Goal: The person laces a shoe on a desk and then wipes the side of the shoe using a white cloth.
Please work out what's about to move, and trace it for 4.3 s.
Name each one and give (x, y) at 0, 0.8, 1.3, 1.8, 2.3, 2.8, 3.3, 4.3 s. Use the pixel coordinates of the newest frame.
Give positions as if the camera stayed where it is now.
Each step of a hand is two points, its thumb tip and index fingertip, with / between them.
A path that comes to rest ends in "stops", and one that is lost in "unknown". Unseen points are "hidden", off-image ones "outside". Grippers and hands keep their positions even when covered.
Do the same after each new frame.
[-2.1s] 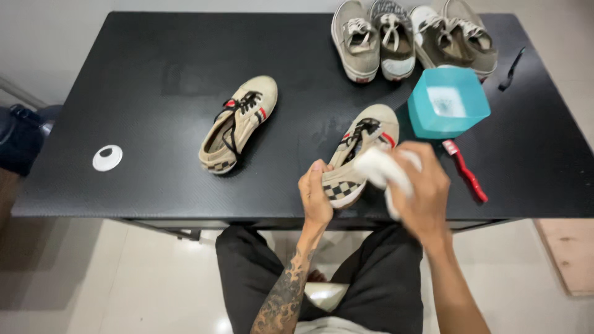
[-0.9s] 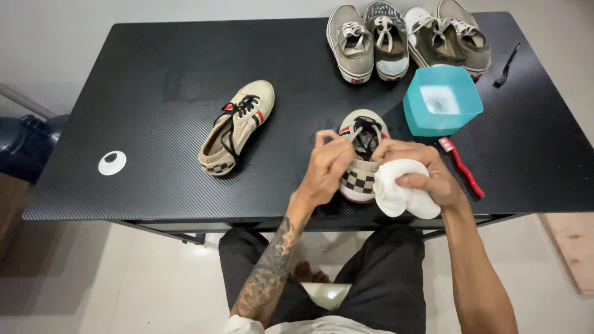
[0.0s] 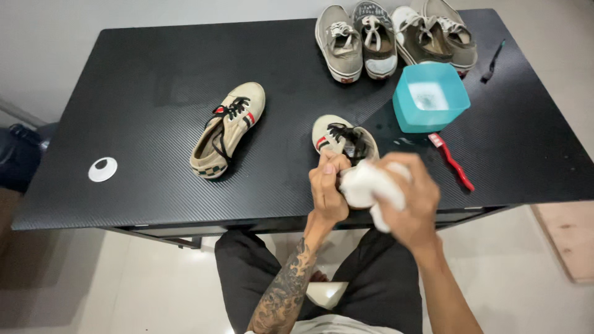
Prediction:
beige sneaker with checkered heel: (346, 153) (339, 157) (339, 155) (338, 159) (334, 159) (335, 157) (334, 155) (357, 151)
white cloth: (374, 188) (393, 170) (367, 192) (395, 182) (382, 174) (391, 193) (402, 186) (414, 200)
left hand: (327, 167)/(345, 185) (318, 166)/(337, 186) (324, 164)/(342, 185) (318, 166)/(339, 188) (321, 166)/(340, 188) (313, 164)/(336, 183) (318, 158)/(333, 181) (361, 149)/(351, 153)
right hand: (372, 180)/(376, 174) (393, 156)/(397, 144) (365, 185)/(363, 177) (394, 168)/(402, 162) (384, 160)/(390, 154) (406, 175)/(394, 160) (415, 195)/(422, 158) (419, 177)/(408, 174)

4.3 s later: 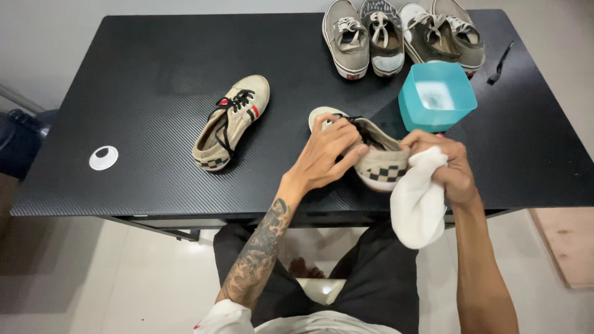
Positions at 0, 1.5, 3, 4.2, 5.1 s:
beige sneaker with checkered heel: (362, 148) (325, 158) (327, 164) (329, 164) (335, 162)
white cloth: (418, 199) (389, 172) (411, 161) (374, 173) (386, 174)
left hand: (367, 146)/(356, 150) (342, 148)/(334, 152) (348, 150)/(339, 158) (350, 144)/(341, 158) (341, 159)/(346, 143)
right hand: (423, 176)/(412, 173) (389, 175)/(393, 154) (418, 167)/(409, 144) (386, 179)/(372, 163) (394, 180)/(391, 158)

